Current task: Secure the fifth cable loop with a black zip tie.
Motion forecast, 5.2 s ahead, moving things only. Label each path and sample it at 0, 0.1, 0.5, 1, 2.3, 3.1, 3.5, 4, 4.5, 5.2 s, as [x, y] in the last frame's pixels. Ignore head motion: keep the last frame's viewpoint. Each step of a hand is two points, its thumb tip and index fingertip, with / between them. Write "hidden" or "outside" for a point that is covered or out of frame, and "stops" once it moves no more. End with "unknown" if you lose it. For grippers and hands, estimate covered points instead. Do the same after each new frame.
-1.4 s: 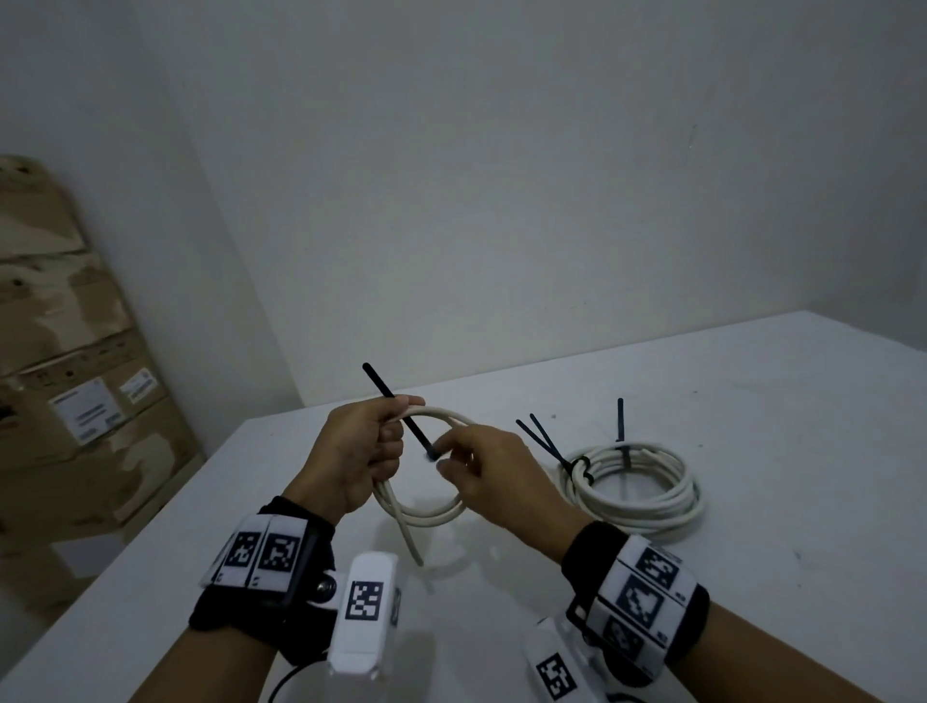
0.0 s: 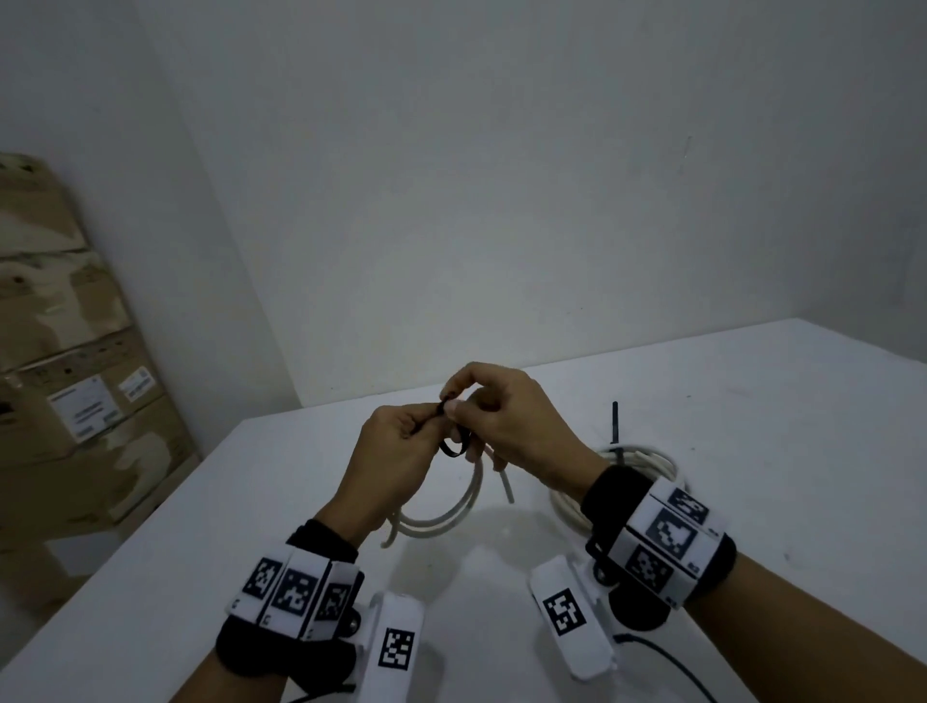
small white cable coil: [437, 490] [453, 498] [466, 499] [471, 492] [458, 462] [497, 485] [453, 442] [455, 436] [449, 440] [478, 457]
black zip tie: [453, 436] [459, 437] [467, 430] [465, 379] [384, 368] [411, 546] [411, 525] [439, 534] [428, 542] [497, 567]
left hand: [446, 407]/[462, 439] [447, 412]/[467, 421] [455, 400]/[447, 423] [462, 407]/[472, 426] [410, 398]/[418, 414] [438, 423]/[442, 420] [412, 414]/[433, 420] [410, 424]/[420, 428] [401, 420]/[415, 425] [440, 426]/[442, 449]
right hand: [447, 399]/[444, 398] [448, 392]/[452, 401] [444, 381]/[449, 388] [463, 321]/[471, 331] [473, 431]/[489, 434] [466, 453]/[466, 429] [492, 372]/[516, 373] [493, 396]/[508, 397] [472, 408]/[463, 403] [480, 407]/[478, 388]

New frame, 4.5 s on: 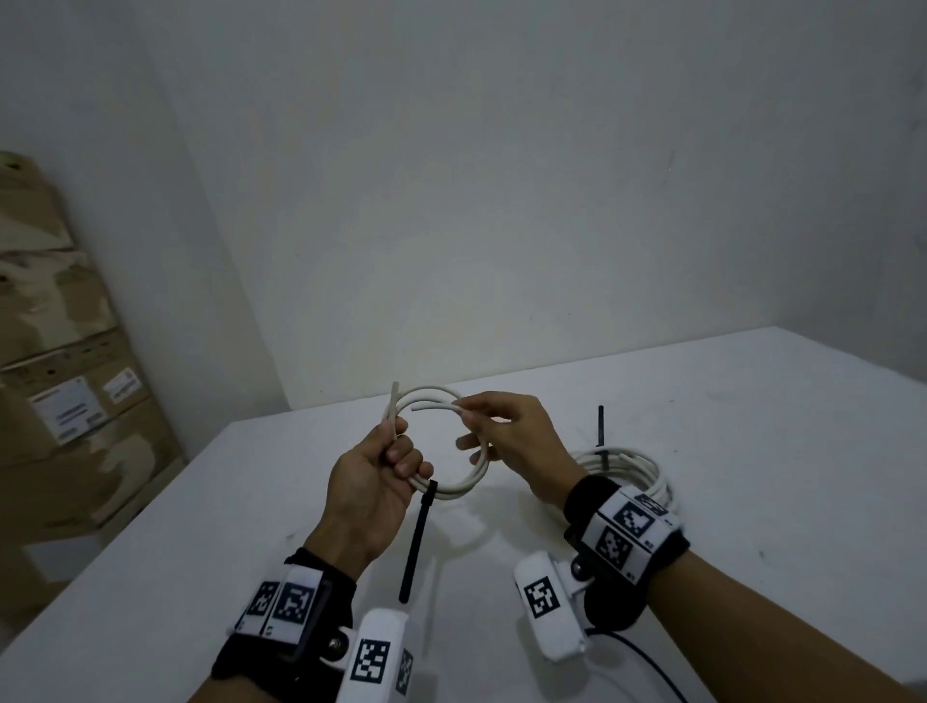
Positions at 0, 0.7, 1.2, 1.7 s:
small white cable coil: [439, 441] [467, 458] [592, 446] [608, 475]
black zip tie: [417, 541] [485, 566] [637, 494] [631, 496]
left hand: [391, 421]/[406, 426] [431, 427]/[432, 450] [545, 433]/[542, 462] [588, 454]/[541, 462]
right hand: [461, 410]/[452, 405] [469, 409]/[468, 390] [598, 412]/[588, 404] [619, 447]/[612, 440]

